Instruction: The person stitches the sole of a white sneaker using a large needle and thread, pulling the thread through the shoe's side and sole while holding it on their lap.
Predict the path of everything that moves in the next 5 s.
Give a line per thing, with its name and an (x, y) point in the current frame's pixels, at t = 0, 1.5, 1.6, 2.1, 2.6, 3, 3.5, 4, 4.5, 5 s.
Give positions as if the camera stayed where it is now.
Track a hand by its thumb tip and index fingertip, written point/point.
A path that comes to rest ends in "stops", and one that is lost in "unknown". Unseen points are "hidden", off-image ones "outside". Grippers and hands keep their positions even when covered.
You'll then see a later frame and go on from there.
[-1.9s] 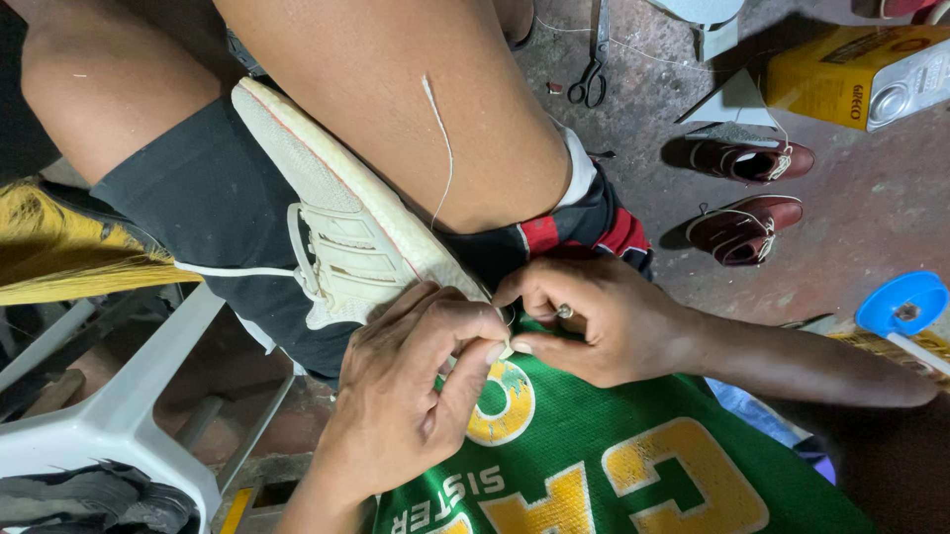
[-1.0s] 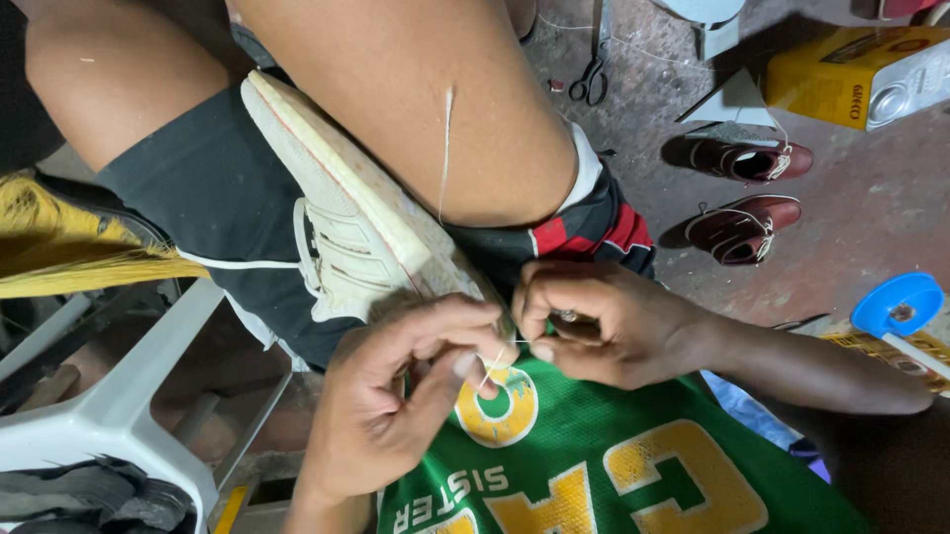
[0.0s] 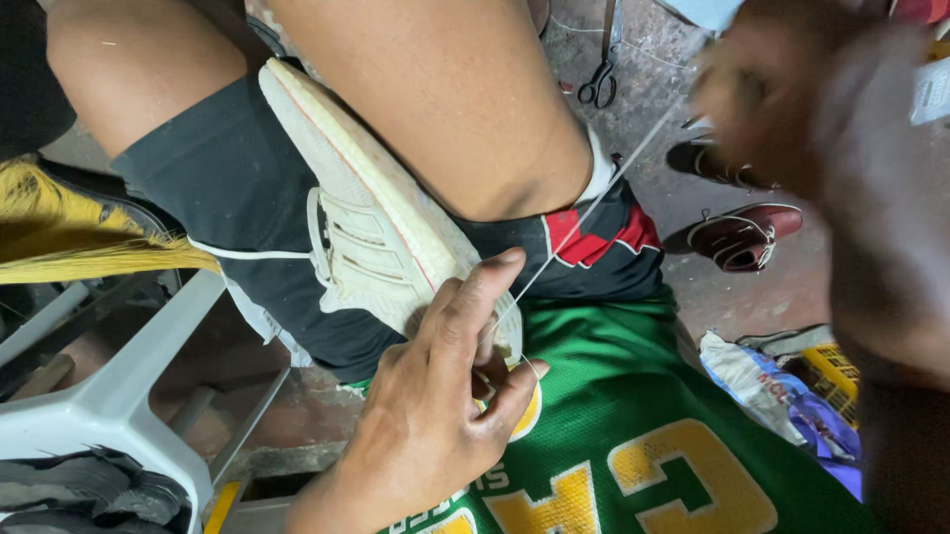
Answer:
white sneaker: (378, 215) (398, 223) (398, 220) (397, 223) (402, 223) (408, 224) (397, 231) stops
large stitching needle (awl): hidden (557, 296) (560, 298) (556, 299) (554, 298) (559, 296) (564, 315) (565, 328) (520, 313) (617, 227)
white thread: (579, 223) (494, 195) (499, 197) (500, 205) (502, 204) (512, 210) (522, 223) (525, 243) (557, 204) (556, 293)
left hand: (537, 377)/(506, 249) (428, 327)/(410, 351) (414, 331)/(378, 369) (427, 334)/(425, 327) (356, 362)/(339, 395) (278, 367)/(268, 366) (444, 326)/(451, 309) (439, 325)/(448, 330) (422, 334)/(418, 350) (431, 338)/(443, 314)
right hand: (646, 175)/(656, 166) (513, 356)/(501, 253) (513, 351)/(504, 254) (513, 355)/(504, 261) (513, 352)/(504, 256) (519, 353)/(512, 254) (548, 385)/(535, 235) (579, 375)/(529, 268) (519, 370)/(492, 268) (594, 263)/(603, 282)

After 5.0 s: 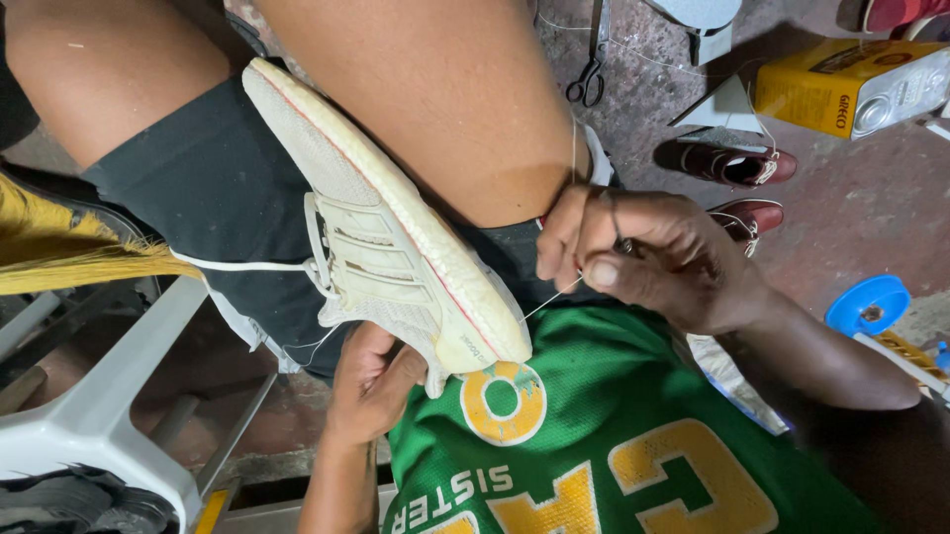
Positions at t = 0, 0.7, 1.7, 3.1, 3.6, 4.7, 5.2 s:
large stitching needle (awl): (619, 234) (550, 224) (499, 364) (514, 314) (520, 314) hidden hidden
white thread: (552, 298) (580, 170) (518, 257) (518, 257) (518, 257) (517, 239) (521, 231)
left hand: (424, 345)/(435, 320) (441, 337)/(446, 325) (431, 369)/(429, 281) (491, 356)/(482, 318) (480, 376)/(477, 331) (358, 379)/(381, 393) (444, 356)/(440, 331)
right hand: (597, 272)/(605, 289) (530, 260)/(552, 282) (558, 370)/(510, 353) (542, 316)/(527, 309) (568, 324)/(553, 310) (553, 306)/(553, 293) (555, 301)/(548, 287)

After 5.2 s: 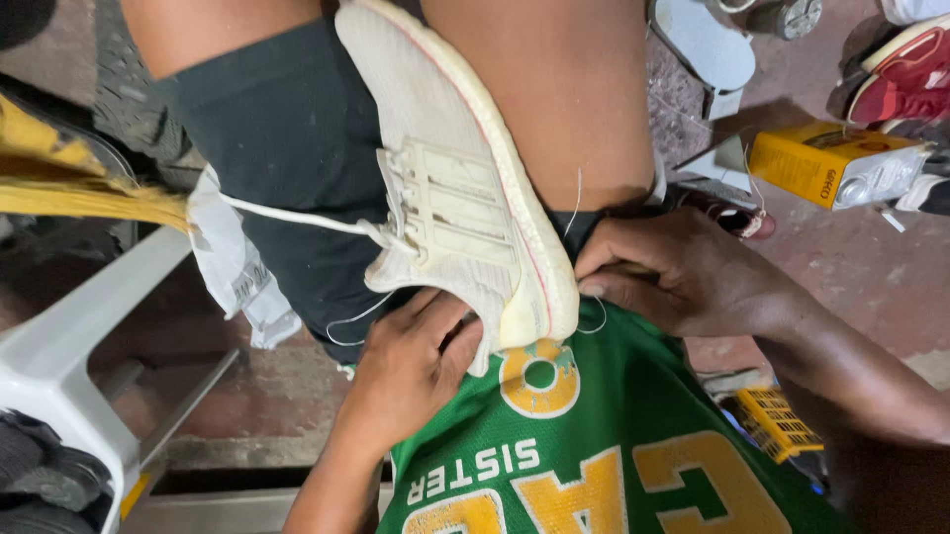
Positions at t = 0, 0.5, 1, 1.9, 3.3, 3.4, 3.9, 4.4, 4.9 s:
white sneaker: (463, 193) (468, 203) (461, 203) (459, 195) (445, 202) (445, 202) (442, 180) (436, 174) (439, 173)
large stitching needle (awl): hidden hidden (570, 293) hidden (644, 289) (636, 292) (603, 308) (569, 325) (620, 299)
white thread: (573, 220) (416, 320) (563, 237) (557, 237) (579, 292) (575, 288) (597, 288) (572, 249) (610, 281)
left hand: (470, 334)/(469, 309) (338, 335)/(358, 335) (450, 299)/(459, 316) (463, 316)/(479, 300) (433, 345)/(432, 327) (433, 352)/(422, 330) (601, 297)/(596, 273) (504, 281)/(516, 225) (543, 293)/(562, 231)
right hand: (589, 292)/(585, 278) (586, 292)/(582, 279) (586, 301)/(576, 289) (584, 309)/(577, 289) (645, 295)/(692, 269) (633, 298)/(689, 273) (613, 324)/(663, 290) (563, 339)/(565, 319) (648, 334)/(634, 341)

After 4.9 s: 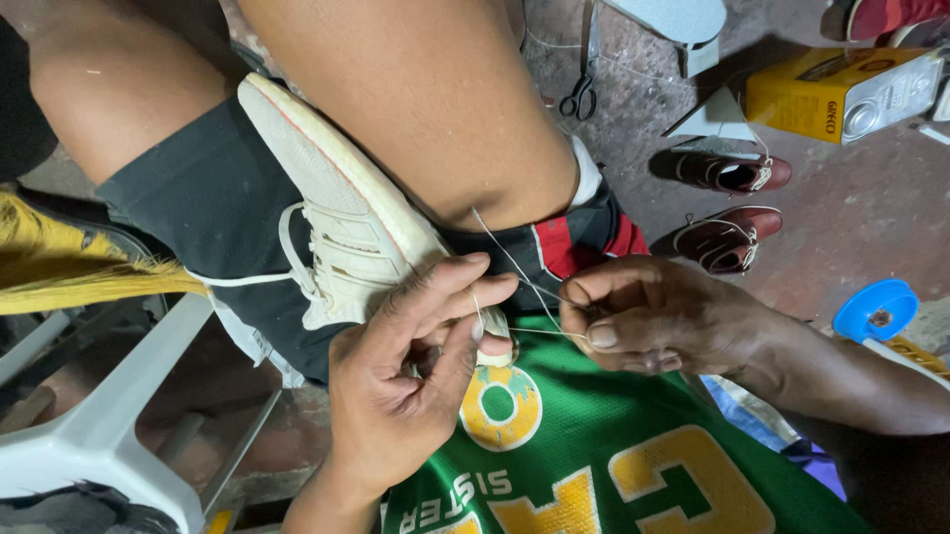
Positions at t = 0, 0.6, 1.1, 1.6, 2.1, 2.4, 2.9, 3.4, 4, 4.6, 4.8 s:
white sneaker: (356, 220) (359, 230) (355, 224) (376, 241) (387, 233) (392, 230) (379, 235) (385, 234) (382, 238) stops
large stitching needle (awl): (572, 304) (570, 309) (569, 313) (553, 304) (542, 302) (545, 301) (575, 291) (597, 287) (629, 280) (623, 259) (587, 252)
white thread: (534, 297) (511, 326) (525, 254) (522, 303) (528, 292) (532, 286) (520, 285) (519, 291) (550, 309) (542, 292) (524, 283)
left hand: (471, 319)/(473, 257) (544, 369)/(471, 240) (541, 357)/(459, 215) (368, 354)/(376, 334) (396, 353)/(359, 406) (288, 351)/(278, 392) (418, 338)/(427, 312) (427, 325)/(433, 306) (409, 340)/(406, 351) (431, 334)/(434, 314) (438, 334)/(444, 314)
right hand: (599, 338)/(596, 344) (529, 290)/(539, 284) (602, 301)/(570, 267) (547, 362)/(528, 277) (490, 352)/(486, 267) (497, 353)/(495, 267) (571, 362)/(554, 236) (604, 356)/(558, 245) (599, 311)/(608, 306) (572, 286)/(581, 282) (557, 287)/(567, 305)

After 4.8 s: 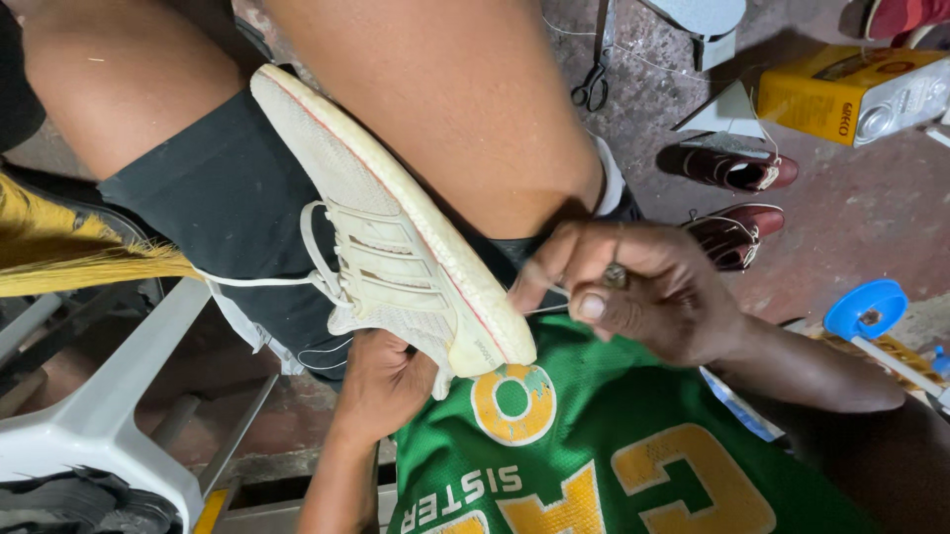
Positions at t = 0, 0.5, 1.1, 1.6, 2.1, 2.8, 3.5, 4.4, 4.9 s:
white sneaker: (393, 237) (398, 242) (368, 225) (377, 243) (365, 228) (377, 233) (389, 240) (390, 226) (397, 221)
large stitching needle (awl): (615, 267) (543, 224) (638, 210) (549, 303) (469, 387) (501, 334) (495, 317) (522, 315) hidden
white thread: (552, 300) (535, 293) (578, 276) (568, 220) (531, 221) stops
left hand: (448, 335)/(453, 313) (450, 347)/(453, 329) (446, 353)/(441, 285) (415, 388)/(432, 276) (415, 366)/(424, 269) (452, 351)/(443, 292) (479, 358)/(473, 317) (442, 353)/(452, 327) (455, 345)/(463, 328)
right hand: (584, 303)/(591, 319) (530, 260)/(552, 283) (622, 243)/(594, 257) (746, 153)/(720, 169) (538, 389)/(475, 372) (563, 359)/(523, 325) (537, 324)/(498, 310) (567, 310)/(560, 308) (539, 324)/(541, 321)

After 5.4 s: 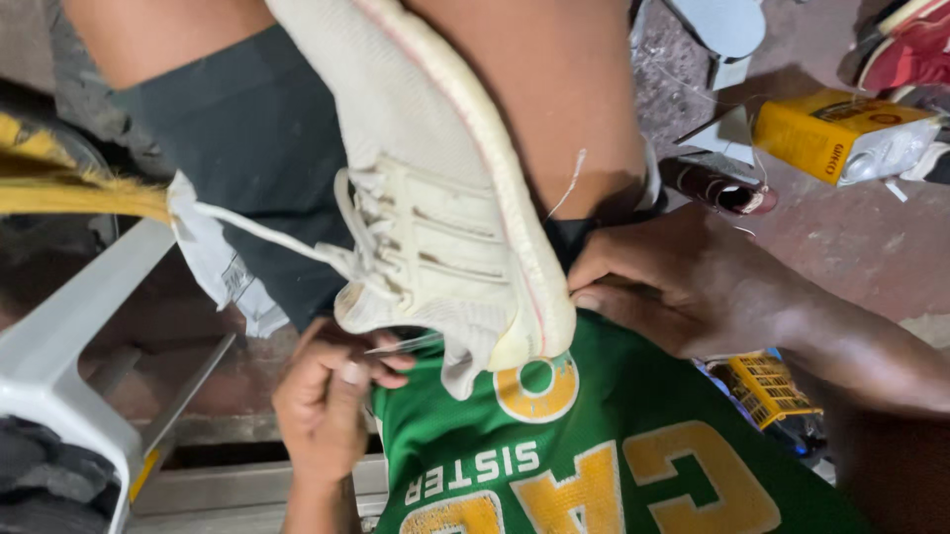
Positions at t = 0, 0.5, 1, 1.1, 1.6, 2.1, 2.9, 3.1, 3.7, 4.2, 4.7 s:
white sneaker: (438, 193) (443, 195) (443, 203) (442, 199) (436, 206) (427, 204) (441, 209) (438, 208) (433, 203) (431, 198) (412, 213)
white thread: (401, 346) (326, 329) (565, 200) (562, 198) (552, 201) (546, 199) (555, 208) (554, 204) (549, 201) (547, 201) (531, 213)
left hand: (359, 358)/(374, 358) (446, 352)/(436, 334) (382, 330)/(411, 345) (410, 306)/(435, 323) (449, 310)/(458, 318) (447, 316)/(457, 326) (455, 318)/(467, 312) (457, 318)/(468, 312) (448, 318)/(457, 326) (449, 322)/(457, 322) (441, 327)/(451, 314)
right hand: (584, 302)/(583, 288) (580, 299)/(578, 285) (580, 302)/(570, 290) (579, 308)/(565, 293) (564, 317)/(557, 296) (585, 312)/(575, 293) (556, 319)/(619, 285) (555, 317)/(627, 287) (590, 278)/(584, 299) (572, 317)/(605, 289) (602, 289)/(637, 261)

